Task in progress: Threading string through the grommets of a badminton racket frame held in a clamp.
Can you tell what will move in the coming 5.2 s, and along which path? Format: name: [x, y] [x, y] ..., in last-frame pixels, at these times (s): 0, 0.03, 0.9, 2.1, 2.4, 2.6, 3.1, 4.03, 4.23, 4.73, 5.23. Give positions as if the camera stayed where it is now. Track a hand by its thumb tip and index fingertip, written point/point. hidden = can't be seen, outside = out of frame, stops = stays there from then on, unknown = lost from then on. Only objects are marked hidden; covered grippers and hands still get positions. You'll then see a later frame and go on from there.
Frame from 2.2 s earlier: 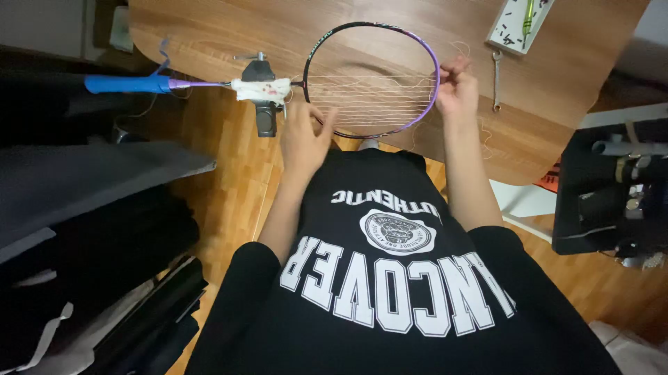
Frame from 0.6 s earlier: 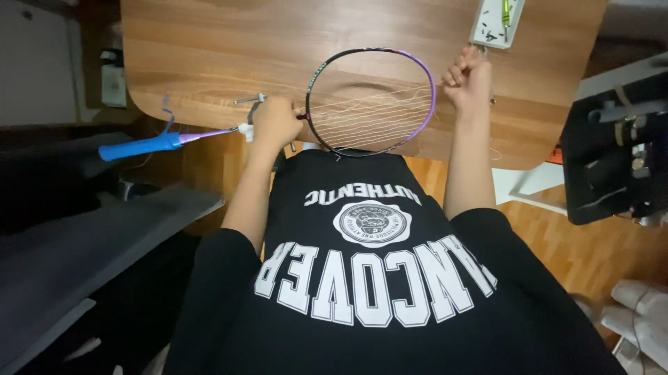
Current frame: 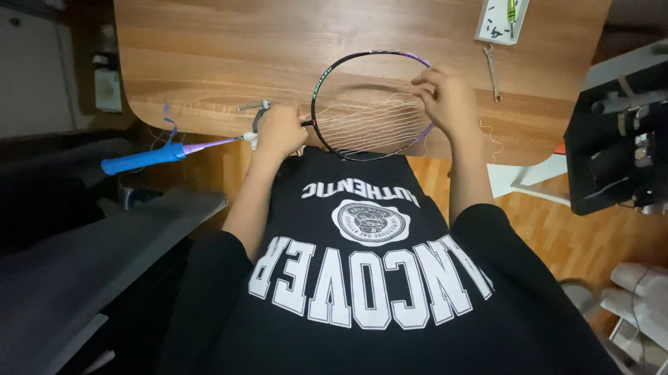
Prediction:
thin white racket string: [413, 91] [413, 89] [326, 105] [305, 112] [314, 112] [314, 112] [380, 87] [483, 107] [516, 95] [494, 117] [500, 143]
left hand: [299, 122]/[297, 116] [299, 122]/[297, 116] [299, 122]/[297, 119] [302, 118]/[302, 115] [309, 119]/[306, 115] [311, 119]/[307, 117] [318, 118]/[316, 113] [371, 102]/[366, 92] [452, 131]/[455, 102] [509, 140]/[526, 138] [482, 162]/[493, 151]
right hand: [413, 91]/[415, 84] [412, 93]/[415, 86] [321, 115]/[326, 102] [308, 114]/[313, 117] [319, 100]/[323, 107] [316, 104]/[324, 109] [392, 71]/[395, 77] [560, 90]/[563, 89] outside [666, 195]/[656, 194] [499, 142]/[496, 142]

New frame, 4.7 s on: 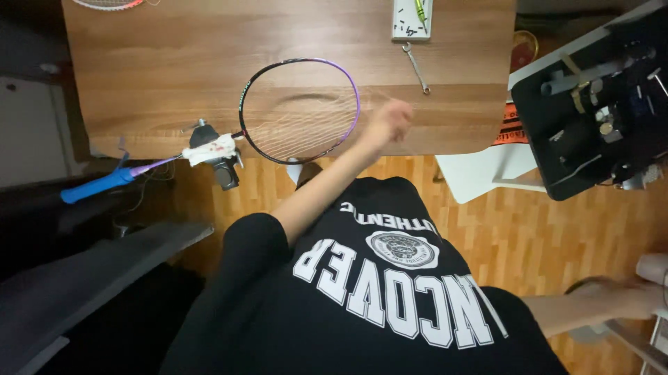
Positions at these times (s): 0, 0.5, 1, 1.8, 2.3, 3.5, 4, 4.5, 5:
thin white racket string: [405, 117] [403, 141] [302, 148] [297, 145] [297, 147] [254, 132] [255, 135] [260, 154] [254, 154]
left hand: [409, 137]/[425, 132] [389, 162]/[399, 150] [268, 138]/[271, 131] [272, 118]/[275, 118] [267, 121]/[272, 119] [257, 139]/[264, 130] [236, 129]/[254, 129] [261, 182]/[272, 174] [253, 153]/[261, 159]
right hand: [594, 169]/[584, 169] [401, 140]/[404, 141] [319, 156]/[325, 154] [311, 155]/[316, 154] [306, 158]/[312, 155] [244, 128]/[250, 131] [252, 164]/[258, 162] [260, 133]/[259, 141] [251, 174]/[254, 178]

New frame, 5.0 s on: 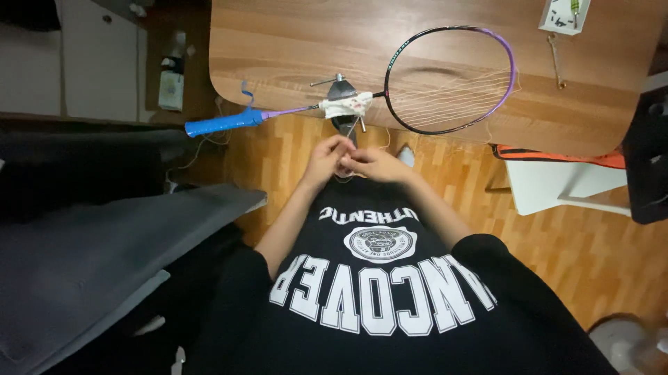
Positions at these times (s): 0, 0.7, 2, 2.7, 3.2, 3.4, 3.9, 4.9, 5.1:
thin white racket string: [349, 146] [358, 160] [346, 146] [366, 145] [364, 134] [362, 125] [378, 134] [376, 140] [371, 141]
left hand: [347, 145]/[352, 151] [353, 149]/[356, 151] [307, 194]/[308, 202] [364, 132]/[371, 138] [360, 127]/[367, 133] [353, 126]/[360, 132] [380, 140]/[382, 145] [378, 147]/[380, 147] [376, 150]/[376, 146]
right hand: [345, 166]/[344, 170] [345, 191]/[343, 198] [373, 124]/[367, 129] [356, 172]/[359, 173] [351, 161]/[354, 169] [400, 155]/[396, 152] [515, 90]/[502, 97] [375, 130]/[368, 136] [372, 126]/[367, 132]

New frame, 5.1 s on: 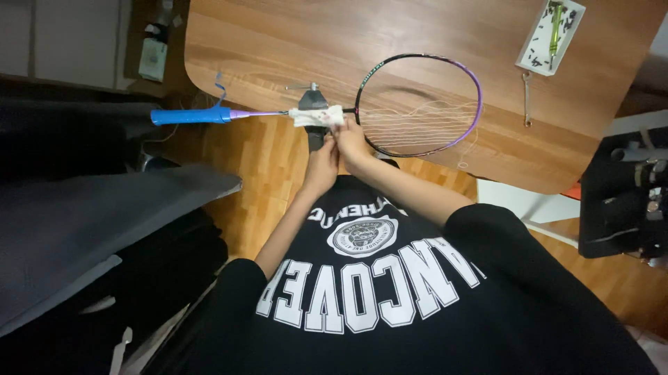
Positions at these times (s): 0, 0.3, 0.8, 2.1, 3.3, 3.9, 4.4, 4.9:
thin white racket string: [335, 133] [324, 142] [319, 151] [352, 145] [313, 144] [256, 130] [312, 127] [284, 122]
left hand: [337, 143]/[339, 139] [335, 154]/[339, 150] [316, 175]/[318, 180] [347, 125]/[352, 132] [305, 151]/[313, 151] [168, 173]/[168, 169] [278, 135]/[286, 132] [231, 150]/[230, 158]
right hand: [339, 118]/[334, 124] [324, 135]/[321, 140] [320, 128]/[317, 137] [389, 258]/[385, 253] [291, 183]/[294, 184] [337, 103]/[323, 104] [302, 153]/[299, 157] [336, 105]/[324, 100]

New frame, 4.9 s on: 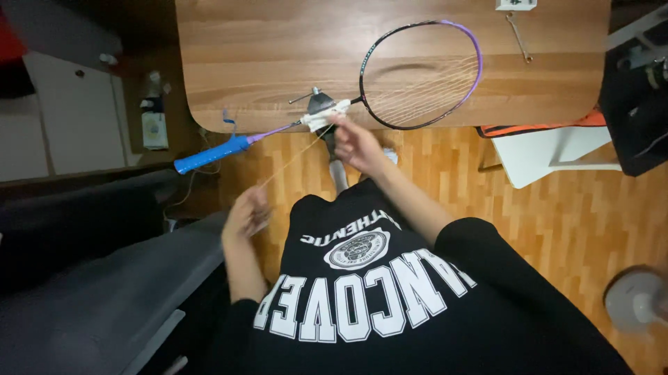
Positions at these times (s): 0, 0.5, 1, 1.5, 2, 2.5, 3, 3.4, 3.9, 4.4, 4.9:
thin white racket string: [297, 156] [317, 158] [316, 167] [318, 163] [326, 155] [262, 175] [307, 180] [307, 171] [317, 144] [269, 147] [316, 179]
left hand: [258, 196]/[258, 204] [301, 167]/[306, 162] [290, 161]/[289, 160] [303, 160]/[315, 162] [323, 161]/[328, 170] [216, 208]/[223, 212] [237, 221]/[239, 220] [287, 179]/[293, 174] [204, 221]/[209, 226] [244, 175]/[238, 176] [278, 189]/[280, 182]
right hand: [339, 127]/[327, 125] [304, 181]/[308, 188] [306, 196]/[315, 201] [307, 199]/[314, 203] [314, 210]/[315, 209] [304, 153]/[297, 149] [293, 232]/[299, 232] [286, 231]/[290, 233] [312, 165]/[309, 166] [311, 166]/[294, 153] [308, 233]/[305, 237]

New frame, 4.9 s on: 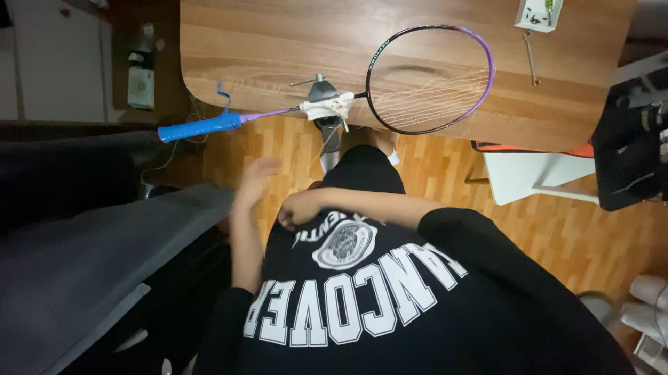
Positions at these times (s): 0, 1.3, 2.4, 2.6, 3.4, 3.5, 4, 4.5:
thin white racket string: [312, 167] [287, 134] [278, 137] [306, 146] [293, 163] [283, 171] [320, 136] [316, 133]
left hand: [271, 172]/[273, 165] [271, 149]/[281, 153] [272, 143]/[279, 152] [280, 162]/[284, 172] [242, 203]/[247, 212] [233, 210]/[239, 217] [320, 141]/[326, 144] [314, 138]/[320, 146]
right hand: [297, 220]/[293, 224] [314, 149]/[302, 141] [287, 182]/[279, 176] [329, 109]/[316, 117] [337, 121]/[329, 128] [315, 142]/[310, 150] [299, 166]/[299, 171] [305, 169]/[299, 169]

